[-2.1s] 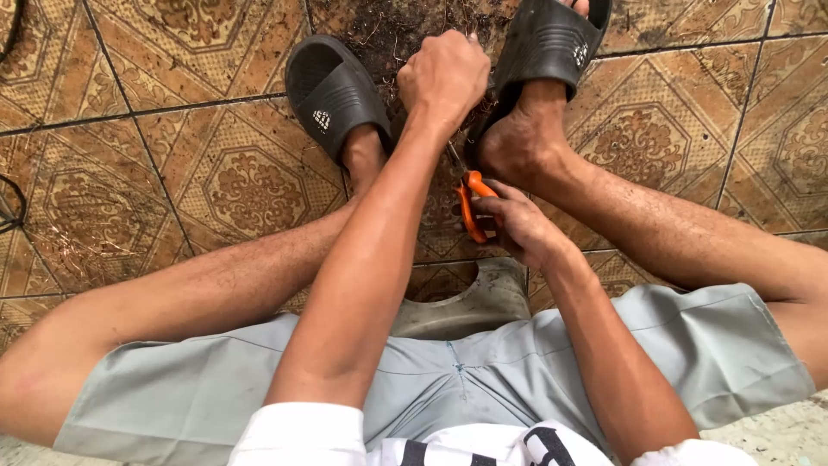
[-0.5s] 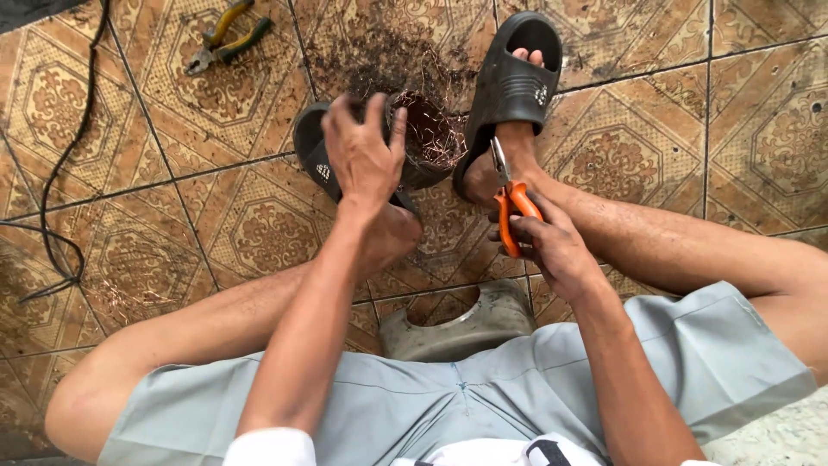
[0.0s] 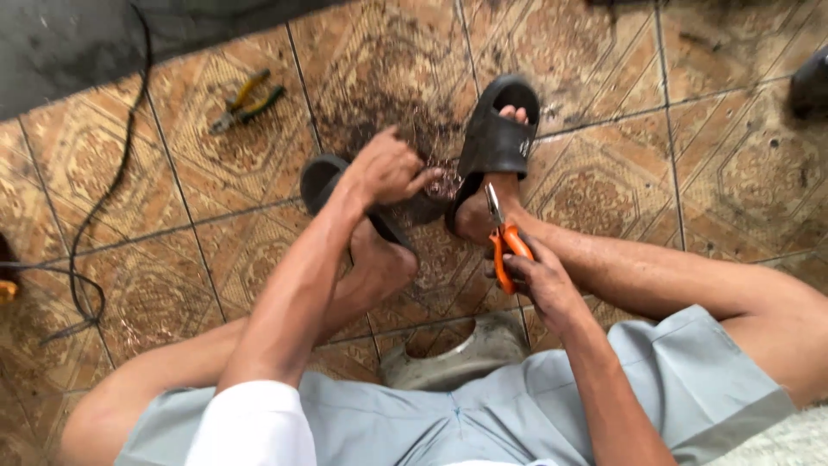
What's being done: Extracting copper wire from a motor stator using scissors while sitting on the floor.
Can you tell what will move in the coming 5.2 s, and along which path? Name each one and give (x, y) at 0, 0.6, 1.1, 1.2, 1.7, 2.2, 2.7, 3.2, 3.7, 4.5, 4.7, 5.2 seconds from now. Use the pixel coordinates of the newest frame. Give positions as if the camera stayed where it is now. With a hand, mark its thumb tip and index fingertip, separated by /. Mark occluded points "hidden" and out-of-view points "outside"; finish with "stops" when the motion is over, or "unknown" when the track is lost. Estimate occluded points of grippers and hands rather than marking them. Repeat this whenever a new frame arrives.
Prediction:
orange-handled pliers: (503, 238) (486, 260) (451, 255) (449, 252) (447, 245) (438, 245) (449, 269) (445, 265) (439, 264) (432, 254) (429, 245) (428, 248)
motor stator with copper windings: (424, 189) (425, 202) (432, 198) (435, 199) (437, 200) (437, 201) (433, 198) (433, 201) (433, 199) (427, 207) stops
left hand: (435, 171)/(403, 185) (425, 152)/(407, 175) (427, 154)/(421, 177) (430, 162)/(422, 178) (429, 162)/(422, 177) (425, 158)/(420, 178) (426, 159)/(418, 177) (427, 157)/(421, 178) (430, 159)/(421, 182) (422, 162)/(401, 170) (421, 158)/(413, 182) (423, 159)/(415, 180)
right hand: (503, 260)/(512, 231) (485, 277)/(483, 254) (451, 261)/(453, 249) (455, 256)/(452, 245) (449, 247)/(449, 244) (435, 247)/(436, 250) (449, 275)/(463, 262) (446, 271)/(459, 259) (451, 263)/(455, 261) (443, 200)/(454, 129) (445, 190)/(454, 127) (451, 188)/(455, 128)

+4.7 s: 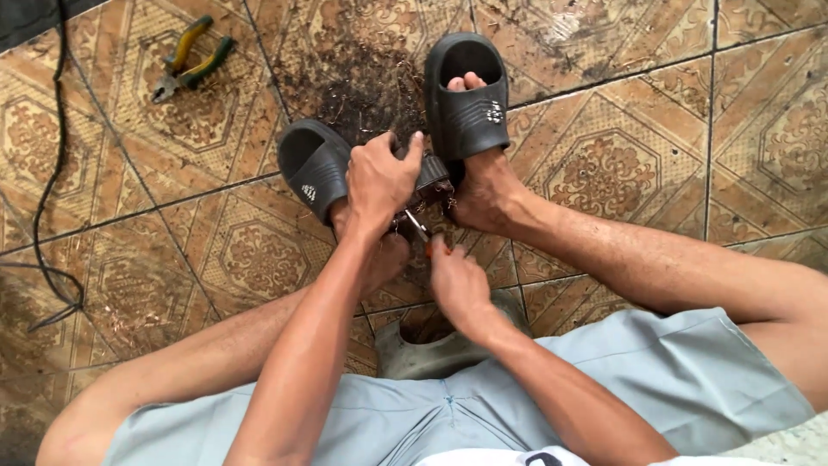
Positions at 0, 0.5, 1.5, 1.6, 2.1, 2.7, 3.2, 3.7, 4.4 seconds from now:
orange-handled pliers: (426, 238) (424, 240) (449, 225) (448, 224) (445, 230) (424, 241) (437, 242) (456, 229) (452, 220)
motor stator with copper windings: (420, 179) (425, 178) (426, 178) (427, 176) (425, 175) (429, 172) (428, 172) (429, 172) (407, 194)
left hand: (412, 132)/(404, 158) (415, 130)/(407, 155) (421, 138)/(408, 155) (422, 138)/(410, 155) (416, 133)/(407, 151) (424, 135)/(411, 156) (419, 131)/(409, 151) (427, 133)/(418, 151) (465, 234)/(455, 246)
right hand: (442, 170)/(451, 96) (448, 166)/(453, 95) (460, 256)/(447, 221) (459, 254)/(445, 225) (448, 252)/(446, 225) (431, 255)/(425, 247) (447, 255)/(437, 242) (464, 254)/(476, 224) (461, 227)/(471, 229)

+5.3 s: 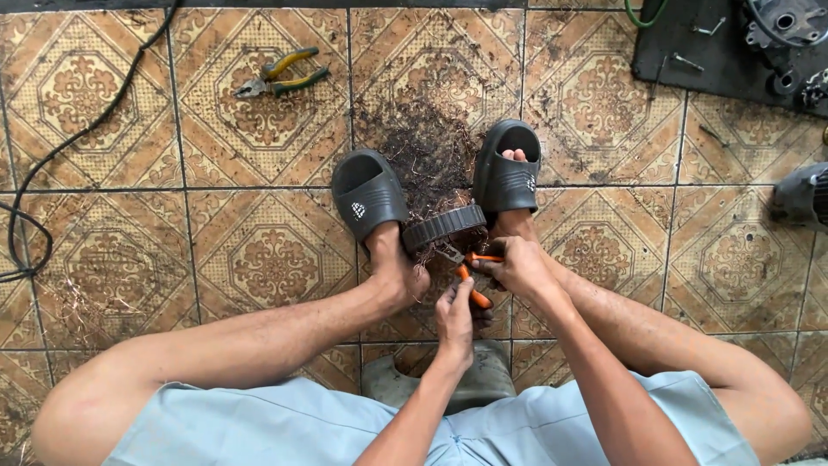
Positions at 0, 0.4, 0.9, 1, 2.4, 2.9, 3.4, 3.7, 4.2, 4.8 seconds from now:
orange-handled pliers: (467, 268) (463, 273) (462, 273) (462, 268) (454, 267) (454, 267) (459, 284) (459, 261) (472, 250) (462, 256)
motor stator with copper windings: (444, 228) (444, 228) (444, 228) (444, 228) (444, 228) (444, 228) (456, 214) stops
left hand: (467, 281)/(474, 294) (456, 262)/(467, 266) (410, 238)/(399, 236) (404, 235)/(396, 236) (434, 244)/(439, 248) (463, 264)/(430, 258) (461, 186)/(449, 196) (461, 191)/(449, 203) stops
right hand: (477, 263)/(487, 264) (477, 279)/(482, 274) (470, 281)/(476, 275) (470, 282)/(480, 273) (485, 222)/(500, 196) (465, 293)/(468, 291) (472, 299)/(481, 277) (478, 280)/(483, 255) (493, 265)/(492, 261) (478, 262)/(481, 247)

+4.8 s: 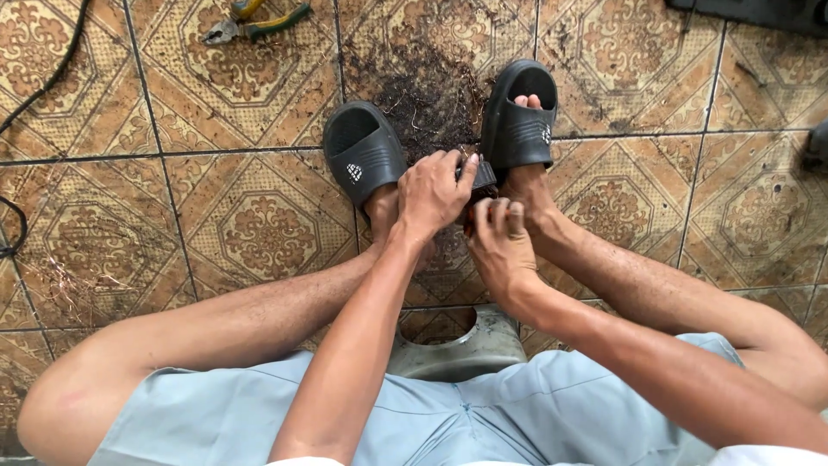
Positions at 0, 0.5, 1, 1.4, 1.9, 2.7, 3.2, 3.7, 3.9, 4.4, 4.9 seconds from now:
orange-handled pliers: (471, 229) (473, 230) (475, 231) (476, 232) (472, 261) (473, 254) (472, 251) (469, 246) (483, 247) stops
right hand: (488, 236)/(491, 219) (483, 228)/(490, 206) (480, 223)/(489, 202) (495, 243)/(497, 240) (469, 264)/(474, 280) (472, 247)/(472, 255) (474, 241)/(470, 255) (477, 235)/(480, 250) (482, 240)/(481, 255) (476, 239)/(486, 259) (480, 235)/(491, 252)

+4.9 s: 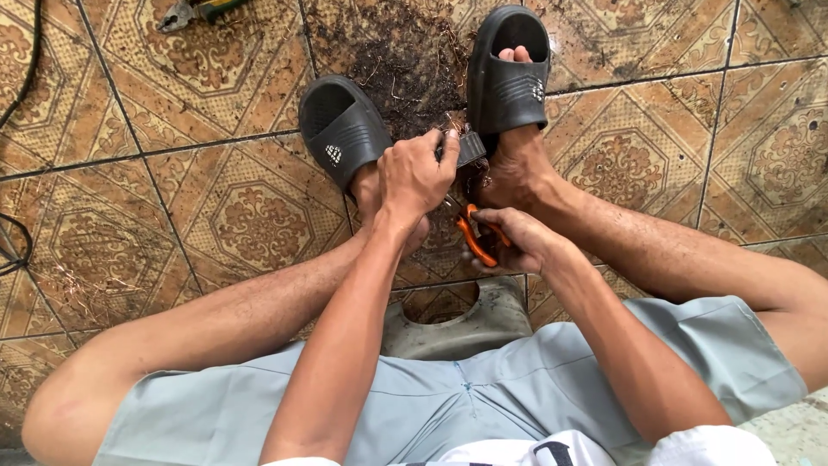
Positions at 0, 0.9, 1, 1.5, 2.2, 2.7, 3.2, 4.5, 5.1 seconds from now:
orange-handled pliers: (471, 224) (474, 234) (467, 228) (461, 213) (466, 202) stops
motor stator with copper windings: (457, 153) (435, 164) stops
left hand: (453, 137)/(441, 158) (450, 164)/(426, 149) (452, 219)/(429, 214) (458, 231)/(470, 245) (477, 219)/(487, 235) (471, 212)/(483, 225) (475, 207)/(488, 220) (483, 207)/(491, 218) (481, 207)/(488, 209)
right hand: (472, 208)/(485, 226) (478, 208)/(479, 232) (475, 208)/(476, 231) (484, 215)/(484, 204) (489, 211)/(490, 195) (487, 195)/(486, 175) (493, 239)/(485, 171) (503, 218)/(503, 177) (499, 196)/(499, 176)

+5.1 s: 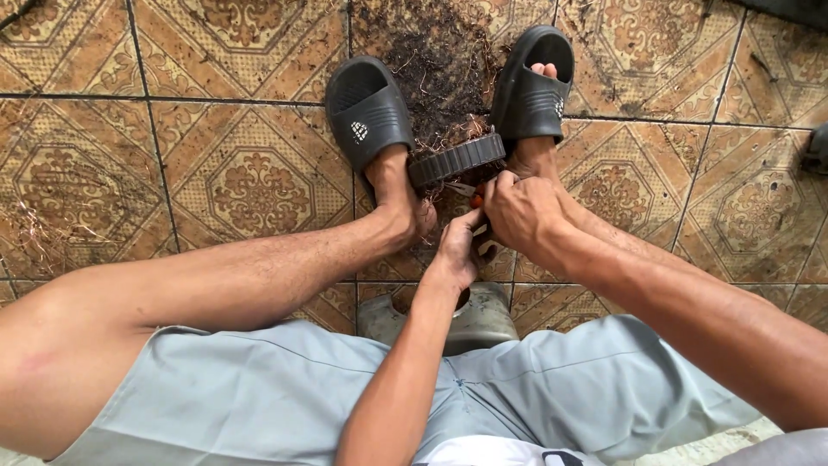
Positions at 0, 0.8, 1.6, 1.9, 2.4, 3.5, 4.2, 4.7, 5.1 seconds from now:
orange-handled pliers: (476, 198) (476, 220) (470, 215) (457, 201) (456, 211) (458, 193) (451, 218) (444, 214) (461, 217)
motor stator with copper windings: (457, 159) (476, 149) (479, 155) (479, 145) (474, 142) (482, 136) (484, 145) stops
left hand: (493, 209)/(496, 213) (462, 115)/(456, 151) (460, 130)/(447, 166) (454, 115)/(445, 150) (452, 115)/(444, 150) (463, 114)/(452, 148) (460, 119)/(452, 156) stops
right hand: (505, 203)/(506, 185) (481, 238)/(479, 242) (492, 196)/(494, 168) (451, 221)/(450, 223) (453, 232)/(451, 220) (444, 216)/(447, 216) (441, 246)/(457, 235) (436, 237)/(449, 229) (452, 243)/(448, 224)

